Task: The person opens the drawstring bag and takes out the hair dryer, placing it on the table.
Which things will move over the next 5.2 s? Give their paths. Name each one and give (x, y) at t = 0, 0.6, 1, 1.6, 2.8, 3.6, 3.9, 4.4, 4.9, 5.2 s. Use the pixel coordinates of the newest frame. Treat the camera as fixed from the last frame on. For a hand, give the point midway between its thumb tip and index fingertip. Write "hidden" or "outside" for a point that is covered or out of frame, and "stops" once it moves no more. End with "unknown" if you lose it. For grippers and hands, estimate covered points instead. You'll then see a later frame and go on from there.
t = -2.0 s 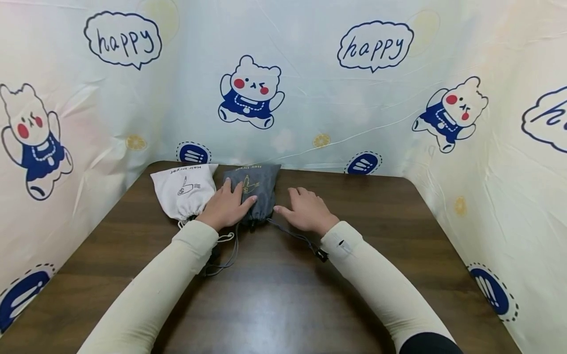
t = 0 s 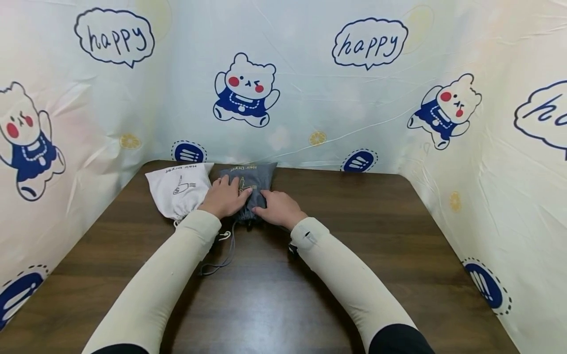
gray drawstring bag: (248, 189) (249, 191) (250, 191) (252, 194) (257, 200) (260, 206) (263, 209) (267, 215) (271, 219) (272, 222)
left hand: (234, 184) (236, 186) (238, 187) (239, 190) (244, 198) (248, 205) (249, 209) (254, 214) (259, 219) (261, 223)

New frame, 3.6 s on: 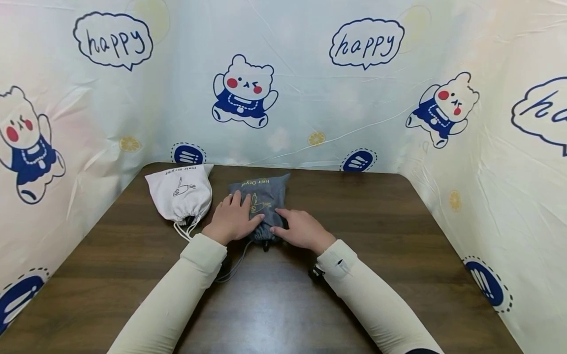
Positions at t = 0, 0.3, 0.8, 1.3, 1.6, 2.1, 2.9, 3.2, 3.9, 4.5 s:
gray drawstring bag: (260, 206) (262, 209) (266, 215) (271, 220) (271, 222) (275, 226) (279, 229) (280, 228) (280, 226) (281, 221)
left hand: (248, 206) (249, 210) (253, 214) (258, 220) (260, 223) (264, 227) (267, 231) (268, 248) (264, 261) (270, 252)
right hand: (265, 220) (266, 224) (271, 229) (276, 236) (278, 239) (282, 244) (284, 248) (287, 251) (287, 263) (289, 253)

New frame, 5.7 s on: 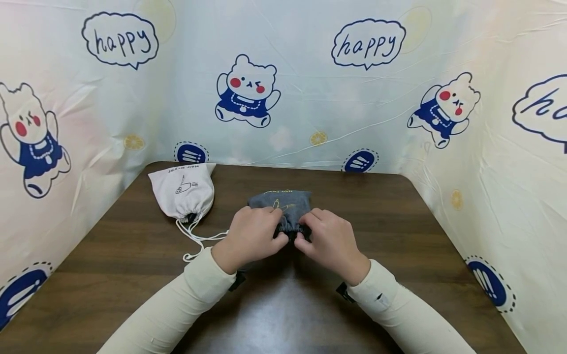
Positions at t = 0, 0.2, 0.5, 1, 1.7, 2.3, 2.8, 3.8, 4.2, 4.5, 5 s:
left hand: (270, 230) (270, 230) (269, 229) (268, 229) (264, 228) (263, 226) (262, 227) (257, 225) stops
right hand: (291, 230) (291, 230) (292, 229) (293, 229) (295, 227) (296, 225) (297, 225) (299, 225) stops

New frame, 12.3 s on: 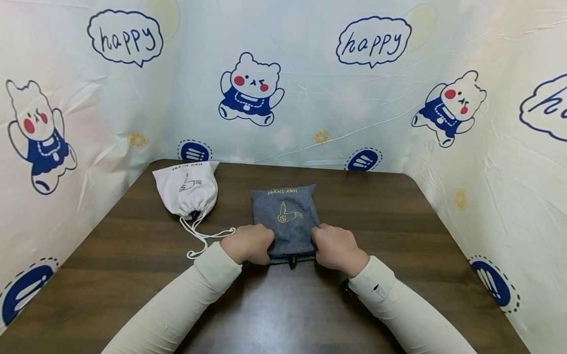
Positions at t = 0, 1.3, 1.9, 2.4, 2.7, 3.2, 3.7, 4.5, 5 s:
left hand: (255, 256) (260, 260) (267, 213) (273, 187) (272, 190) (269, 191) (263, 196) (255, 202) (250, 204)
right hand: (313, 250) (310, 260) (298, 276) (294, 271) (294, 270) (295, 269) (300, 265) (311, 254) (314, 248)

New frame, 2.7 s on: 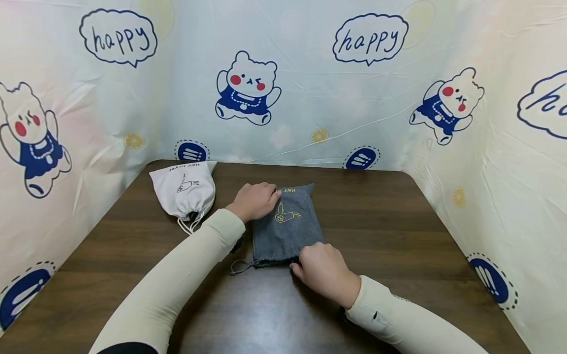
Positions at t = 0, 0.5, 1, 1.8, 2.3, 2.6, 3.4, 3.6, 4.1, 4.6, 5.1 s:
left hand: (270, 190) (267, 191) (260, 196) (253, 202) (248, 204) (245, 207) (241, 210) (241, 210) (242, 211) (240, 204) (236, 206)
right hand: (292, 270) (293, 269) (298, 266) (309, 254) (312, 248) (314, 244) (315, 230) (316, 228) (316, 224) stops

